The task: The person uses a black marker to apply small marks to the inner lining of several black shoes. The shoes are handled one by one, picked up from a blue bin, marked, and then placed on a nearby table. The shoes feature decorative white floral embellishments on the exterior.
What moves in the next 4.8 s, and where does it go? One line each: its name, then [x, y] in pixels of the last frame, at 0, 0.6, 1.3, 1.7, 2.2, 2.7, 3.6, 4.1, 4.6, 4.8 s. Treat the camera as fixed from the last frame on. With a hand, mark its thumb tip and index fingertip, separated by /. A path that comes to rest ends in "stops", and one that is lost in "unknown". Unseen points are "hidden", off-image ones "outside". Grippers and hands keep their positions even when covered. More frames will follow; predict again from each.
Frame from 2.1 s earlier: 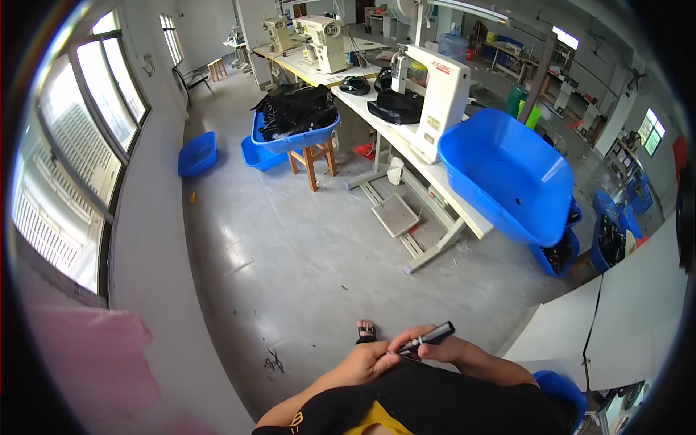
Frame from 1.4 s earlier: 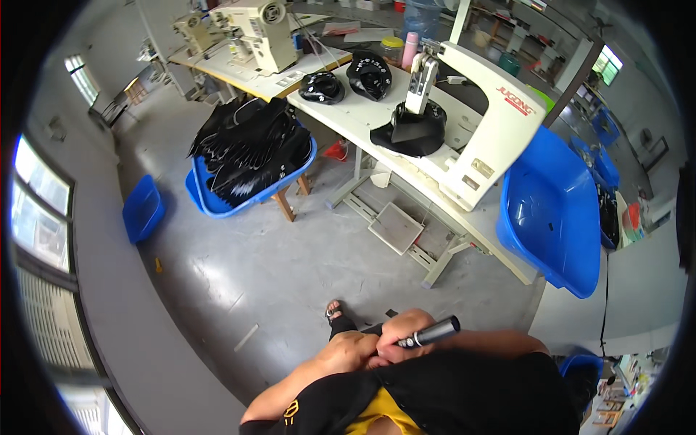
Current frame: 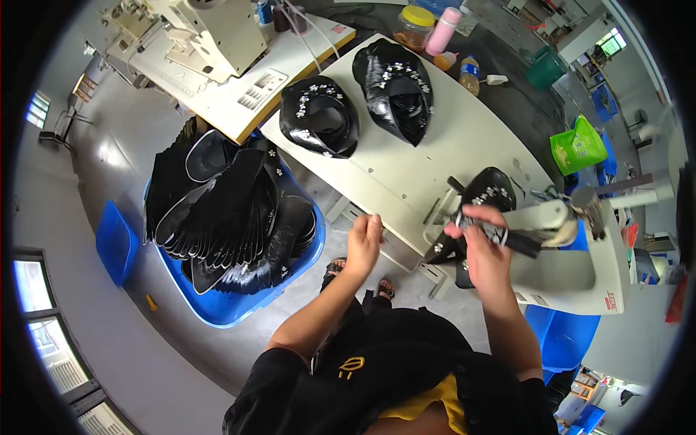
black marker: [495, 233] [397, 132] [395, 135] [393, 134] [394, 135] [394, 136] [393, 138] [395, 136] [395, 138] [393, 144]
left hand: [378, 217]/[382, 225] [358, 153]/[366, 157] stops
right hand: [466, 228]/[466, 210] [371, 135]/[374, 135] [371, 139]/[375, 139] [369, 137]/[372, 136] [370, 136]/[373, 136] [370, 139]/[373, 138] [370, 140]/[373, 139] [370, 138]/[373, 138] [372, 139]/[375, 138] [371, 145]/[374, 139]

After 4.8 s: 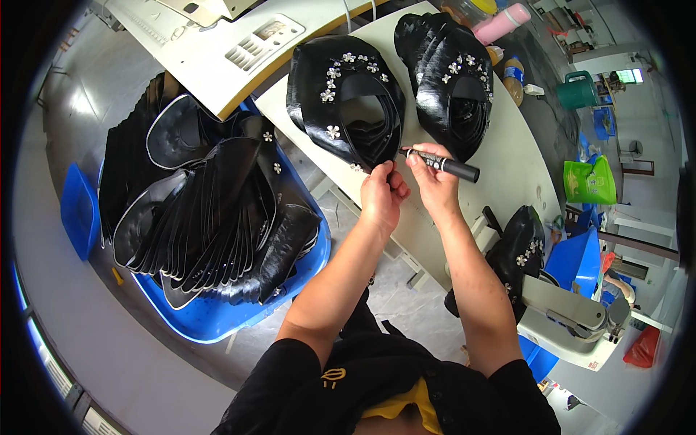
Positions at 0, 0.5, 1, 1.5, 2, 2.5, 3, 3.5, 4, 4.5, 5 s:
black marker: [442, 163] [440, 178] [438, 177] [441, 176] [441, 172] [441, 175] [442, 170] stops

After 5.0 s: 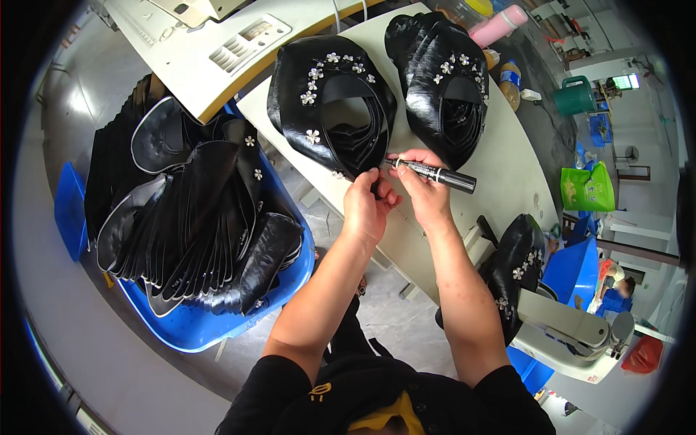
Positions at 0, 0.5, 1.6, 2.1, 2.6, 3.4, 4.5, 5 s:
black marker: [434, 174] [437, 156] [428, 156] stops
left hand: [374, 170]/[381, 175] [359, 152]/[385, 165] [363, 156]/[387, 165] stops
right hand: [400, 164]/[402, 154] [402, 148]/[405, 137] [395, 149]/[396, 140] [393, 148]/[396, 138] stops

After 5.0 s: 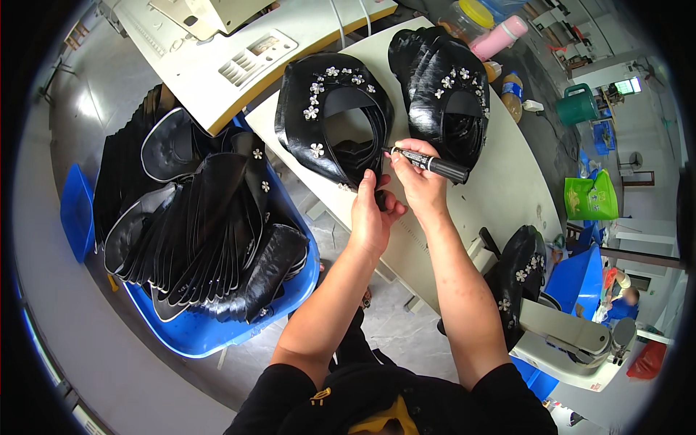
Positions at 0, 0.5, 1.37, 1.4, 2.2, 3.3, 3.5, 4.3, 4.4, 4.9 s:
black marker: [430, 163] [393, 158] [380, 150] [380, 153] [409, 170] [471, 182] [514, 158] [508, 154] stops
left hand: [367, 171]/[389, 179] [354, 168]/[376, 165] [355, 162]/[376, 156] [356, 163]/[376, 156] [361, 168]/[386, 166] [370, 173]/[388, 183] [426, 206]/[417, 197] [460, 181]/[455, 154] stops
right hand: [394, 156]/[397, 147] [368, 159]/[376, 150] [363, 159]/[371, 156] [363, 160]/[370, 158] [381, 160]/[386, 157] [447, 159]/[454, 153] [494, 138]/[495, 139] [485, 140]/[489, 139] stops

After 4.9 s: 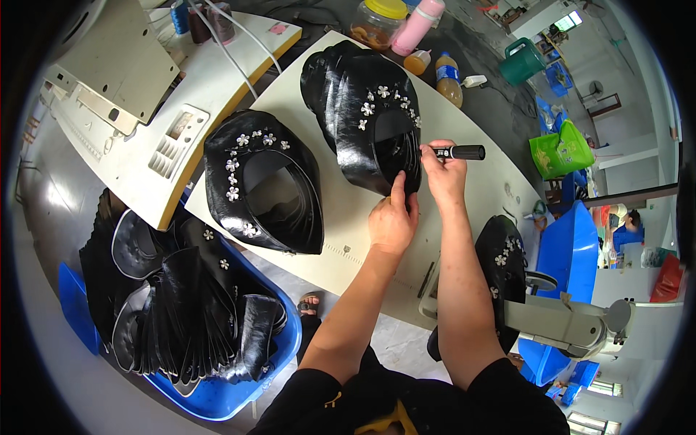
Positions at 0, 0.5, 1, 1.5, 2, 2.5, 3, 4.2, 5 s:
black marker: [454, 152] [454, 153] [453, 152] [449, 154] [451, 147] [446, 136] [456, 137] [535, 153] [419, 152]
black shoe upper with white flowers: [378, 121] [378, 121] [378, 121] [378, 121] [378, 121] [378, 121] [378, 121] [466, 132] [454, 148]
left hand: [411, 196]/[399, 173] [412, 196]/[399, 173] [412, 195]/[399, 172] [414, 197]/[401, 170] [414, 198]/[405, 171] [386, 164]/[397, 143] [386, 185]/[387, 178] [374, 192]/[371, 185] [422, 188]/[422, 183]
right hand: [424, 146]/[429, 144] [423, 146]/[427, 143] [422, 146]/[427, 144] [418, 146]/[423, 140] [419, 139]/[424, 131] [415, 131]/[420, 124] [424, 127]/[427, 120] [505, 141]/[512, 127] [406, 142]/[420, 127]

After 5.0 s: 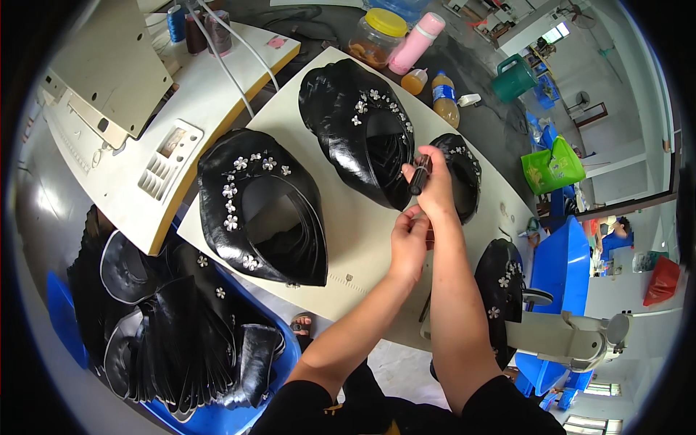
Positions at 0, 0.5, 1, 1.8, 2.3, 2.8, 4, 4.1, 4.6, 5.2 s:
black marker: [420, 175] [409, 188] [427, 171] [425, 167] [423, 167] stops
stack of black shoe uppers with white flowers: [359, 130] [347, 132] [344, 131] stops
left hand: [423, 212]/[423, 207] [375, 183]/[385, 184] [374, 184]/[376, 192] [369, 183]/[375, 185] [365, 183]/[374, 185] stops
right hand: [407, 165]/[421, 150] [391, 176]/[398, 161] [400, 167]/[397, 164] [399, 166]/[395, 162] [399, 166]/[393, 164] [400, 166]/[392, 164] stops

